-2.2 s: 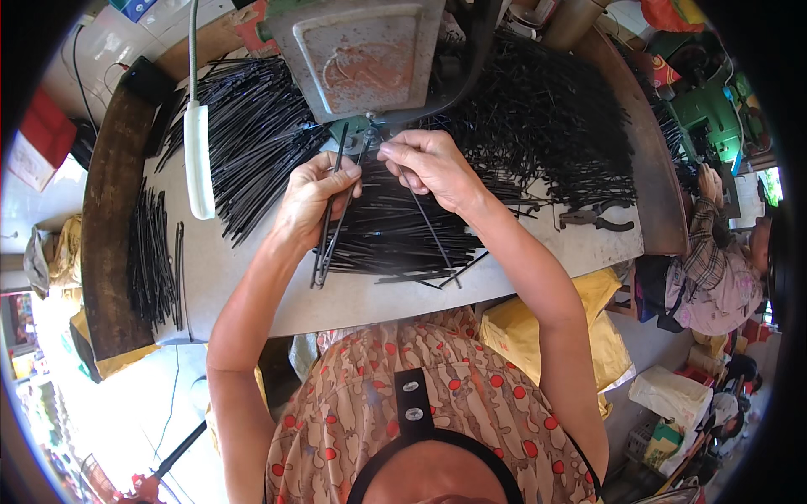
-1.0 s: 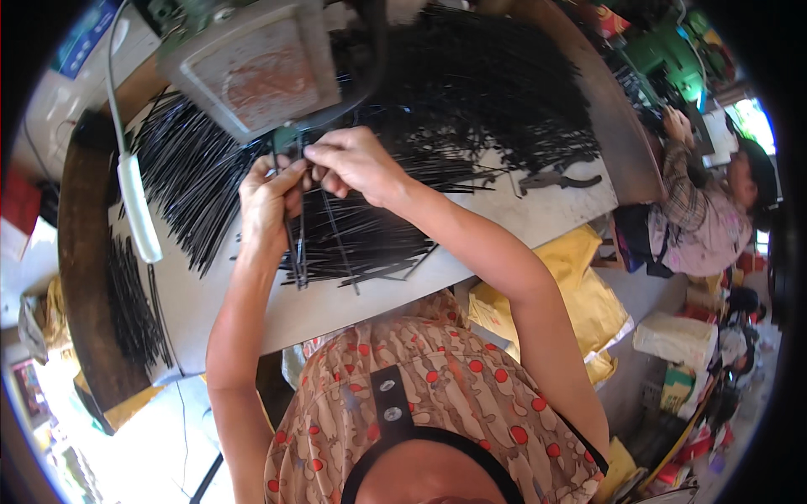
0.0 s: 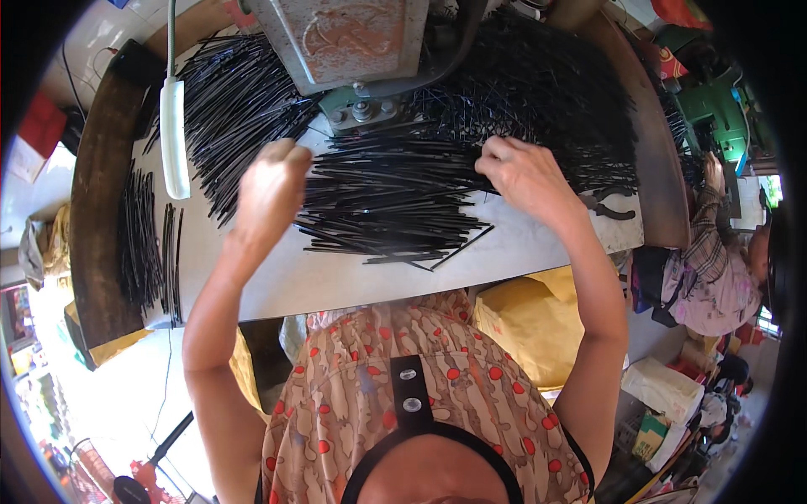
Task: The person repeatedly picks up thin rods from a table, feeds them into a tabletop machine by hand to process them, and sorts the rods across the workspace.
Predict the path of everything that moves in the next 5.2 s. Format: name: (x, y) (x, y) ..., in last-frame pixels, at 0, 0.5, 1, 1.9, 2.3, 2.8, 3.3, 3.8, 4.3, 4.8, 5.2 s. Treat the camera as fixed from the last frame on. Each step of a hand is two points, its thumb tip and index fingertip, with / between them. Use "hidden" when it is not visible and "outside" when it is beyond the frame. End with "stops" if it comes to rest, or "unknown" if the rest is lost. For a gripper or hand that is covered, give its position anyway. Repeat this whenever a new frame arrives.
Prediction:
short black channel rod: hidden hidden (369, 134) (349, 109) (349, 105) (362, 102) (421, 140) (423, 161) (425, 159) (417, 155) (412, 152)
left hand: (298, 168)/(304, 163) (350, 157)/(356, 149) (339, 154)/(347, 141) (345, 123)/(343, 111) (348, 121)/(346, 110) (342, 123)/(344, 115) (373, 131)/(376, 135) (339, 147)/(341, 135) (281, 146)/(285, 133) (282, 146)/(281, 131) (299, 138)/(289, 127)
right hand: (502, 173)/(492, 166) (495, 180)/(489, 176) (439, 130)/(431, 128) (408, 94)/(403, 94) (405, 93)/(400, 94) (405, 94)/(399, 95) (428, 113)/(424, 115) (418, 135)/(410, 147) (406, 131)/(407, 156) (396, 123)/(402, 148) (388, 120)/(397, 145)

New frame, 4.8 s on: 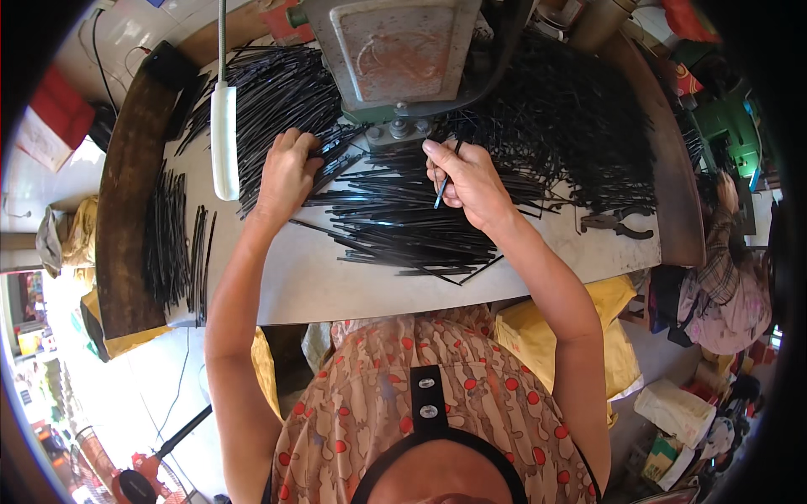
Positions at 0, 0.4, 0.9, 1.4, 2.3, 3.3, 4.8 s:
short black channel rod: (448, 174) (443, 170) (435, 163) (434, 161) (439, 120) (433, 120) hidden
black folding rib assembly: (309, 170) (313, 169) (334, 152) (331, 147) (390, 124) (389, 121) (373, 201)
left hand: (316, 159)/(316, 144) (334, 152)/(325, 141) (362, 142)/(366, 128) (362, 146)/(366, 129) (394, 166)/(389, 155) (362, 118)/(373, 127) (386, 162)/(389, 134)
right hand: (428, 142)/(434, 167) (421, 139)/(429, 164) (414, 131)/(425, 153) (414, 132)/(420, 153) (456, 112)/(441, 114) (447, 111)/(437, 115) (428, 150)/(426, 141)

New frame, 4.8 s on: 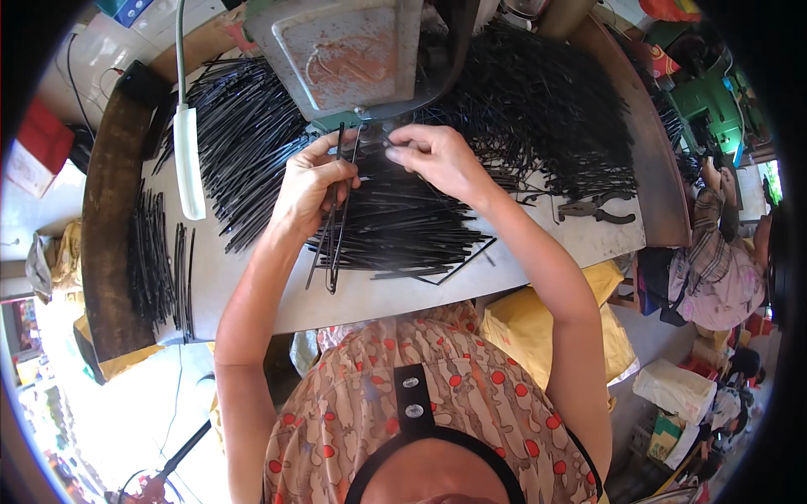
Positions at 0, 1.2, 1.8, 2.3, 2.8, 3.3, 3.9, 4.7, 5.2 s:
black folding rib assembly: (337, 208) (331, 204) (339, 197) (342, 201) (289, 215) (187, 281) stops
thin black wire rod: hidden (423, 223) (395, 221) (387, 222) (324, 236) hidden hidden hidden hidden
short black channel rod: hidden hidden hidden hidden hidden hidden hidden (352, 185) (333, 142)
left hand: (353, 166)/(355, 138) (353, 157)/(343, 151) (359, 142)/(345, 139) (359, 141)/(345, 141) (311, 160)/(296, 153) (292, 198)/(296, 185) (348, 189)/(349, 181) (328, 198)/(327, 189) (339, 149)/(337, 137)
right hand: (394, 151)/(393, 142) (377, 145)/(376, 155) (366, 137)/(366, 150) (367, 137)/(365, 149) (461, 125)/(455, 127) (455, 150)/(452, 142) (458, 155)/(457, 147) (405, 167)/(403, 164) (387, 151)/(387, 153)

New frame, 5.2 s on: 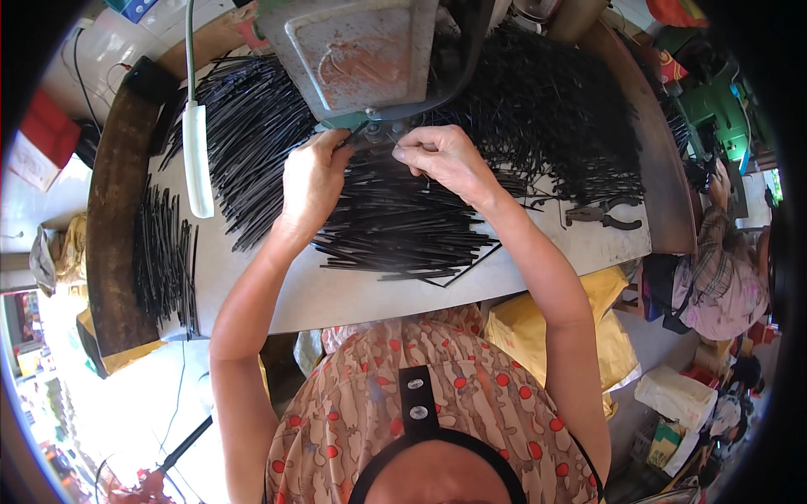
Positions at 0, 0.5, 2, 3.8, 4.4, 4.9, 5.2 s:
short black channel rod: (343, 141) (347, 140) (414, 137) (418, 119) stops
left hand: (348, 149)/(347, 136) (357, 142)/(356, 134) (299, 161)/(298, 152) (344, 157)/(348, 137) (345, 158)/(347, 139) (341, 162)/(346, 138) (326, 163)/(338, 135)
right hand: (397, 151)/(397, 154) (392, 142)/(390, 143) (426, 124)/(423, 132) (407, 117)/(400, 112) (408, 115)/(401, 111) (408, 116)/(401, 111) (423, 118)/(416, 117)

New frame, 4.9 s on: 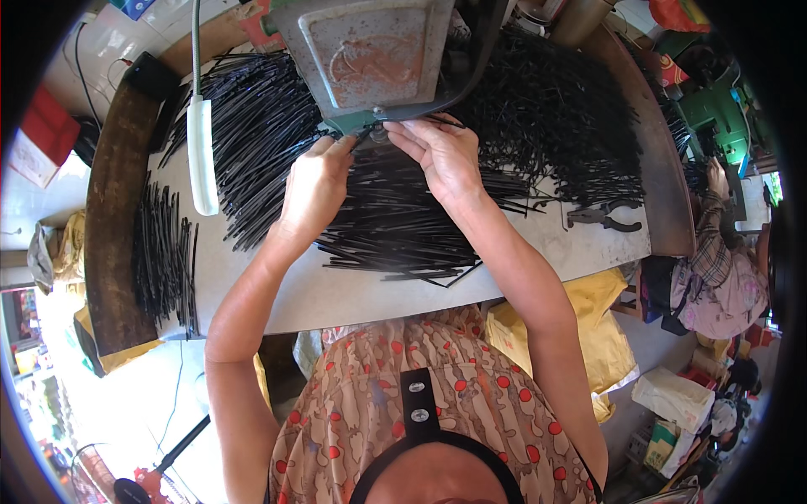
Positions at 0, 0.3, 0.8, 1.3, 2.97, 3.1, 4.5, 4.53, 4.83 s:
short black channel rod: (422, 120) (423, 121) (394, 171) (410, 123) hidden hidden hidden hidden hidden
black folding rib assembly: (330, 156) (329, 151) (366, 222) (374, 135) (354, 150) (336, 186) (330, 209) (330, 209) (346, 219)
left hand: (345, 161)/(351, 138) (330, 163)/(342, 134) (377, 215)/(374, 221) (356, 128)/(370, 144) (364, 123)/(373, 134) (372, 120)/(381, 132) (385, 140)/(382, 143) (384, 140)/(383, 143) (392, 160)/(394, 142)
right hand: (413, 117)/(406, 112) (428, 119)/(421, 118) (383, 171)/(384, 175) (431, 116)/(419, 120) (455, 122)/(445, 122) (516, 137)/(508, 127) (544, 122)/(539, 106) (540, 120)/(534, 105) (466, 147)/(455, 130)

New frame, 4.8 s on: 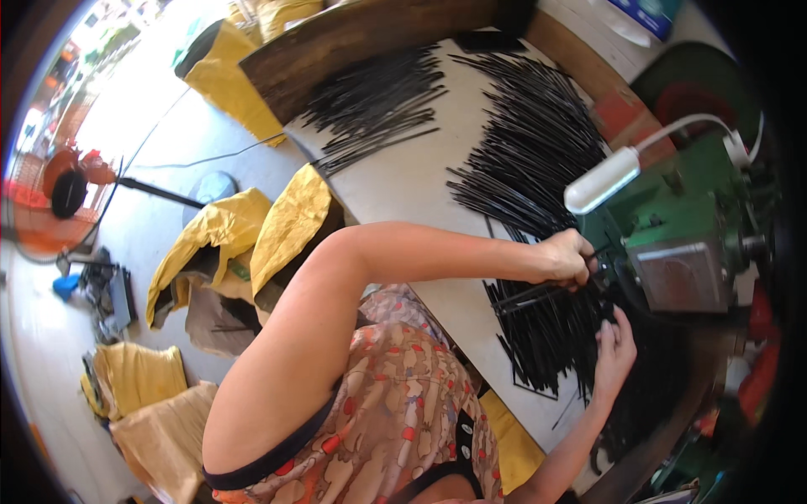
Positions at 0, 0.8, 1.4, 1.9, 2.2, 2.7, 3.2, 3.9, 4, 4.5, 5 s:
black folding rib assembly: (555, 285) (568, 280) (564, 279) (569, 283) (573, 285) (575, 287) (545, 243) (431, 158) stops
thin black wire rod: (577, 391) (568, 340) (564, 339) (551, 333) (546, 323) (540, 311) (496, 254) hidden hidden hidden hidden
left hand: (581, 281)/(590, 273) (573, 263)/(586, 253) (571, 263)/(583, 251) (575, 265)/(571, 252) (579, 265)/(574, 250) (583, 263)/(577, 250) (558, 221)/(557, 207) (545, 274)/(556, 280) (545, 288)/(555, 294) (555, 275)/(562, 277) (573, 239)/(575, 238)
right hand: (607, 323)/(612, 308) (599, 271)/(588, 271) (596, 265)/(585, 265) (593, 271)/(582, 274) (593, 266)/(583, 271) (593, 263)/(582, 265) (603, 342)/(605, 336) (603, 359)/(608, 348) (604, 357)/(609, 348) (611, 351)/(618, 342) (593, 287)/(586, 285)

